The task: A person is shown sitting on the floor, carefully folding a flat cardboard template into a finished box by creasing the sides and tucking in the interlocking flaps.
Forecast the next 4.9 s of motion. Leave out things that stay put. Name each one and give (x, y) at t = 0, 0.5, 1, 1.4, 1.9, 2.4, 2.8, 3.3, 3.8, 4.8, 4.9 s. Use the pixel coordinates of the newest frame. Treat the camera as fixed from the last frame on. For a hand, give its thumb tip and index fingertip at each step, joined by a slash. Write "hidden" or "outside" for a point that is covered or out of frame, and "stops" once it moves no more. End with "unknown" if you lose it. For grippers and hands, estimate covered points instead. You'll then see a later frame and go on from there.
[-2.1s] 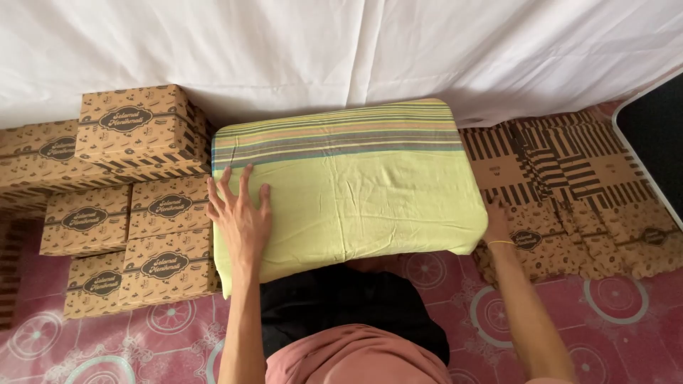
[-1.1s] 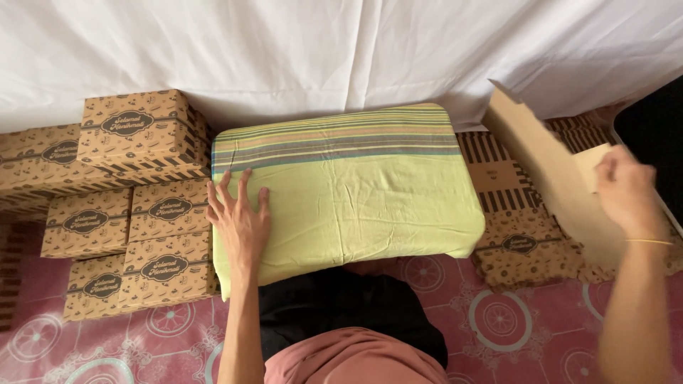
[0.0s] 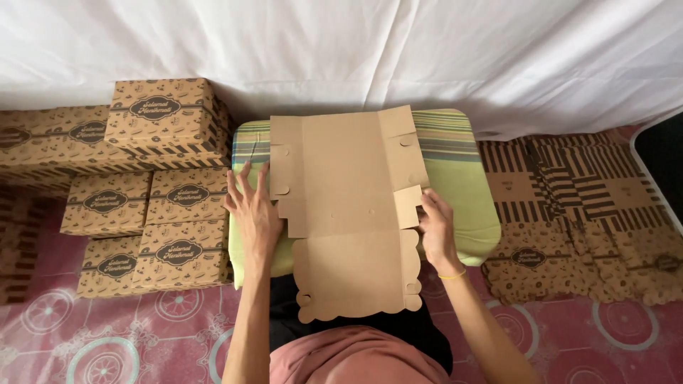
left hand: (277, 205)/(269, 165) (288, 199)/(286, 153) (328, 181)/(329, 173) (323, 169)/(295, 148) (325, 168)/(293, 139) (331, 169)/(324, 141) (363, 172)/(360, 142) (360, 171)/(359, 143) (363, 168)/(358, 141) (353, 158)/(327, 133) (359, 171)/(329, 139)
right hand: (421, 194)/(417, 195) (414, 183)/(418, 159) (377, 178)/(368, 172) (363, 171)/(371, 152) (361, 174)/(372, 139) (364, 177)/(360, 145) (366, 176)/(362, 145) (364, 155)/(359, 124) (366, 165)/(366, 141) (361, 173)/(365, 139) (360, 173)/(365, 139)

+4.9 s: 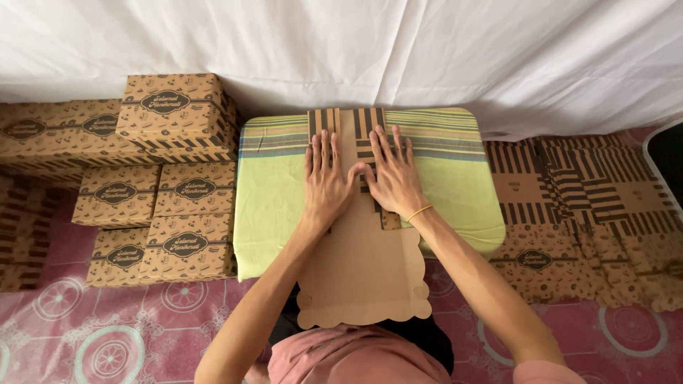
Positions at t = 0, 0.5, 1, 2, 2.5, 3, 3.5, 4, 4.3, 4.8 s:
brown cardboard box template with scalloped lid: (356, 213) (356, 212) (356, 212) (355, 214) (361, 199) (331, 185) (332, 179) (330, 183) stops
left hand: (365, 166)/(335, 134) (366, 174)/(337, 139) (353, 134)/(331, 109) (311, 211)/(312, 206) (323, 226)/(320, 220) (353, 221)/(340, 220) (334, 212)/(347, 194) (378, 229)/(398, 206) stops
right hand: (366, 169)/(372, 134) (367, 168)/(374, 133) (369, 168)/(374, 133) (363, 182)/(379, 137) (397, 157)/(393, 155) (360, 145)/(350, 124) (423, 213)/(416, 198) (413, 194)/(423, 174) (436, 211)/(432, 200) (445, 191)/(451, 180)

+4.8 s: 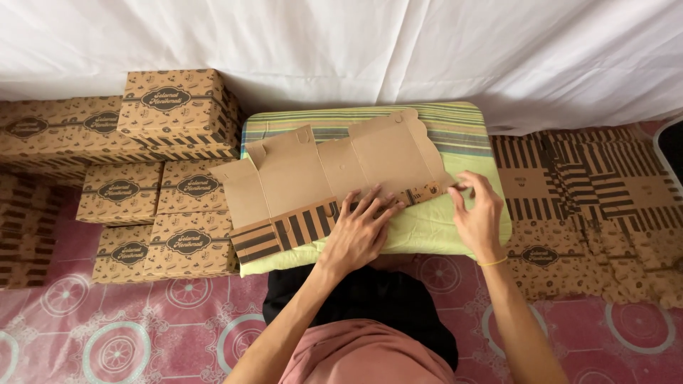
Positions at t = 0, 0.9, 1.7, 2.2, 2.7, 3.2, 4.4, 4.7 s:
brown cardboard box template with scalloped lid: (334, 181) (332, 184) (334, 185) (334, 186) (334, 186) (336, 188) (365, 122) (364, 122)
left hand: (384, 225)/(402, 204) (396, 199)/(395, 187) (369, 161)/(373, 149) (369, 164)/(372, 146) (368, 161)/(373, 144) (275, 152)/(271, 122) (315, 214)/(311, 203) (317, 214)/(309, 197)
right hand: (449, 187)/(456, 176) (413, 216)/(421, 193) (417, 214)/(424, 196) (425, 139)/(404, 106) (430, 159)/(411, 144) (430, 164)/(416, 145) (430, 51)/(421, 57) (437, 66)/(411, 61)

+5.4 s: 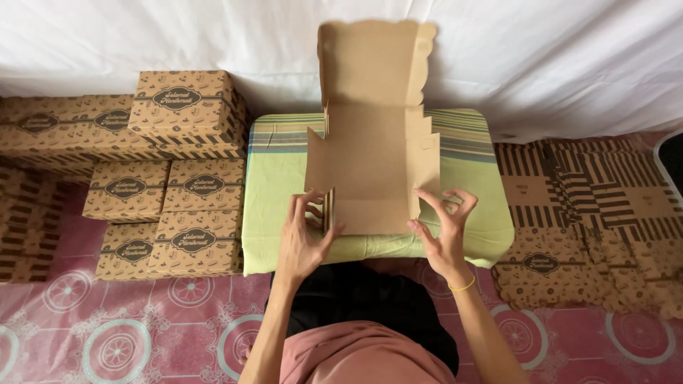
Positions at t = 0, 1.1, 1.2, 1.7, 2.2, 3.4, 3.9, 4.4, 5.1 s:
brown cardboard box template with scalloped lid: (371, 139) (370, 126) (370, 125) (369, 125) (368, 121) (366, 116) stops
left hand: (346, 223)/(324, 192) (323, 171)/(328, 155) (324, 173)/(335, 169) (333, 180)/(334, 170) (343, 184)/(328, 161) (410, 178)/(412, 165) (409, 179)/(415, 165) stops
right hand: (404, 219)/(414, 191) (413, 169)/(410, 163) (415, 169)/(411, 164) (408, 179)/(410, 164) (404, 178)/(412, 169) (412, 179)/(415, 160) (410, 173)/(416, 161) stops

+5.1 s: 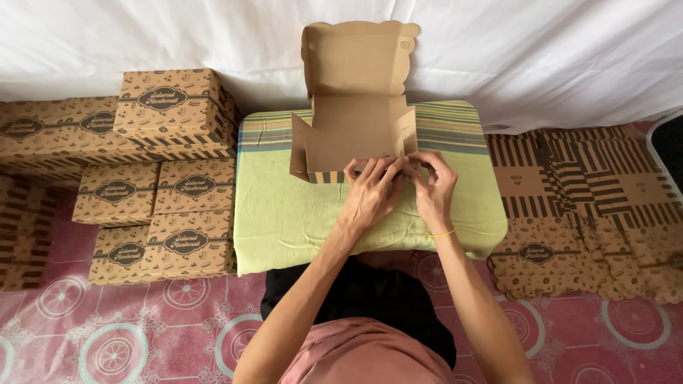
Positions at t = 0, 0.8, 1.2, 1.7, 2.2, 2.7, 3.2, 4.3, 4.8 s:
left hand: (401, 173)/(406, 160) (402, 175)/(409, 161) (402, 176)/(411, 163) (402, 175)/(411, 164) (398, 175)/(410, 161) (399, 176)/(409, 160) (396, 165)/(397, 143) (388, 167)/(399, 160) (333, 140)/(330, 109)

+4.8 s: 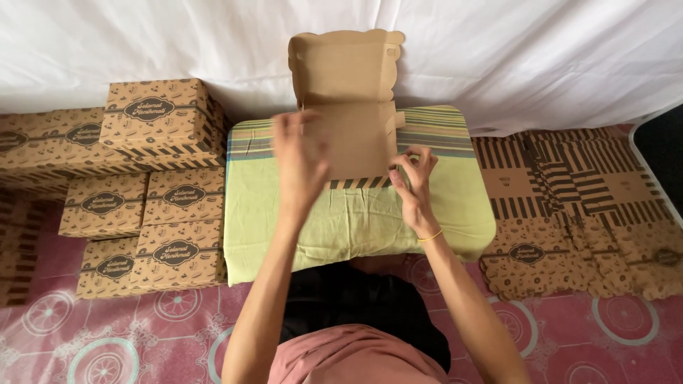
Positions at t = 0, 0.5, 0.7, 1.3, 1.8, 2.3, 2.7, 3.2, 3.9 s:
left hand: (323, 145)/(319, 115) (293, 165)/(280, 149) (292, 164)/(274, 150) (298, 165)/(276, 149) (297, 165)/(277, 150) (298, 165)/(280, 148) (290, 167)/(280, 150) (305, 170)/(298, 153) (307, 172)/(302, 159)
right hand: (389, 169)/(389, 172) (387, 170)/(387, 168) (374, 176)/(373, 168) (298, 179)/(296, 167) (299, 177)/(295, 167) (300, 177)/(292, 167) (300, 178)/(293, 167) (310, 178)/(299, 169) (310, 167)/(302, 171)

